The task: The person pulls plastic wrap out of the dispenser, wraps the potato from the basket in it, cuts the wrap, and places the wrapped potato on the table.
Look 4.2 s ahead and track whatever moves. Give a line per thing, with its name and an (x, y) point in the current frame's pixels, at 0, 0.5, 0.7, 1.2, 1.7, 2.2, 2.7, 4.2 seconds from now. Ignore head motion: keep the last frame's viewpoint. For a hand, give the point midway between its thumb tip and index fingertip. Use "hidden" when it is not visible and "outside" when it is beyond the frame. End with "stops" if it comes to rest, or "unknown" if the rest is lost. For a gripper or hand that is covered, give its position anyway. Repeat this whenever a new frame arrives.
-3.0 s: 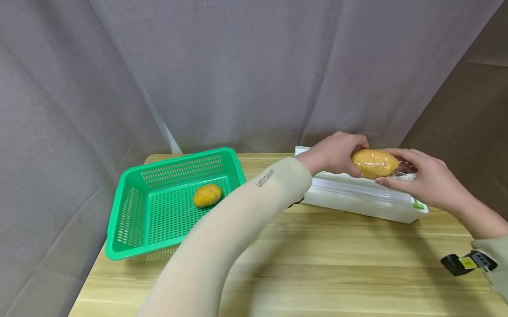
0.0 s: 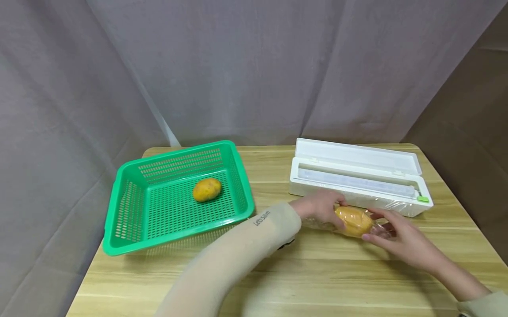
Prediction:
potato in clear plastic wrap: (353, 220) (349, 219) (350, 218) (351, 216) (349, 215) (349, 214) (350, 216) (342, 212)
left hand: (353, 218) (352, 216) (352, 215) (349, 215) (347, 211) (346, 210) (349, 212) (396, 194)
right hand: (372, 222) (366, 223) (365, 220) (366, 217) (363, 214) (362, 213) (366, 215) (424, 192)

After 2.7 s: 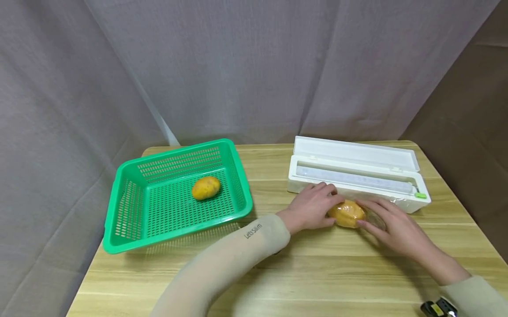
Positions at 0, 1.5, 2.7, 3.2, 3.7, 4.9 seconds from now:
left hand: (347, 209) (394, 191) (424, 196) (422, 195) (428, 194) (419, 192)
right hand: (364, 212) (422, 188) (421, 193) stops

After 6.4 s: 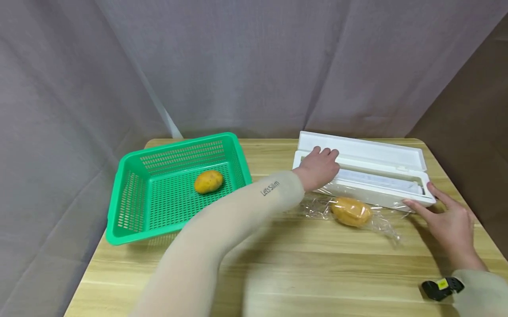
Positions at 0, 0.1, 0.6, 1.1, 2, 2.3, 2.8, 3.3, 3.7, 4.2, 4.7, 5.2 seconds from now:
left hand: (337, 172) (335, 172) (317, 168) (312, 168) (326, 177) (324, 181) (327, 183) (321, 179) (320, 173) (320, 175) (320, 184) (329, 187)
right hand: (425, 192) (424, 192) (425, 192) (427, 191) (426, 190) (423, 195) (419, 205) (418, 208) stops

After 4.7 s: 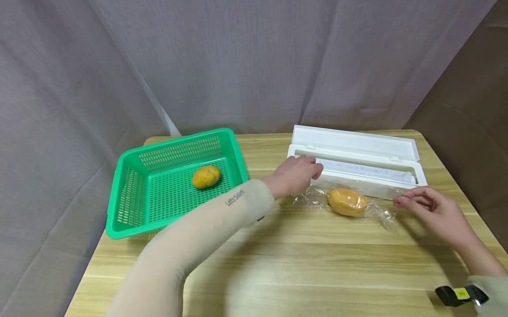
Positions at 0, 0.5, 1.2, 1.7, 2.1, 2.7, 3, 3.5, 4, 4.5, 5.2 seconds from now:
potato in clear plastic wrap: (347, 202) (347, 202) (348, 202) (347, 202) (347, 202) (344, 197) (344, 197) (346, 197) (346, 198) (340, 203) (334, 213)
left hand: (315, 177) (324, 180) (336, 185) (331, 184) (328, 185) (330, 193) (329, 197) (342, 196) (348, 199) (342, 203) (336, 210)
right hand: (407, 200) (408, 196) (388, 190) (375, 194) (371, 200) (370, 202) (367, 200) (370, 200) (367, 199) (369, 201) (358, 212)

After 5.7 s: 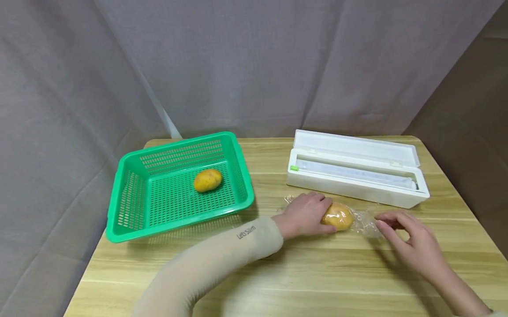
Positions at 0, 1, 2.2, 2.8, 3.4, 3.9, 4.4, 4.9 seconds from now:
potato in clear plastic wrap: (336, 217) (331, 216) (327, 216) (321, 219) (321, 219) (321, 219) (323, 220) (322, 225)
left hand: (340, 216) (334, 218) (331, 219) (328, 220) (327, 219) (327, 219) (326, 218) (317, 213)
right hand: (383, 221) (370, 213) (337, 210) (339, 211) (337, 211) (335, 210) (338, 209) (346, 214)

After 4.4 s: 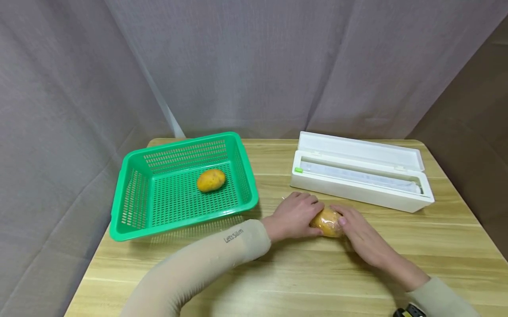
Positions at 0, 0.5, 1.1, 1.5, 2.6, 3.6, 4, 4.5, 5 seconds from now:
potato in clear plastic wrap: (327, 222) (326, 228) (318, 230) (315, 230) (314, 235) (313, 234) (312, 231) (311, 227) (308, 228)
left hand: (329, 220) (321, 215) (325, 228) (325, 233) (324, 238) (323, 234) (321, 229) (311, 228) (311, 228)
right hand: (342, 212) (350, 217) (346, 225) (347, 216) (332, 194) (328, 191) (328, 195) (321, 204) (317, 220)

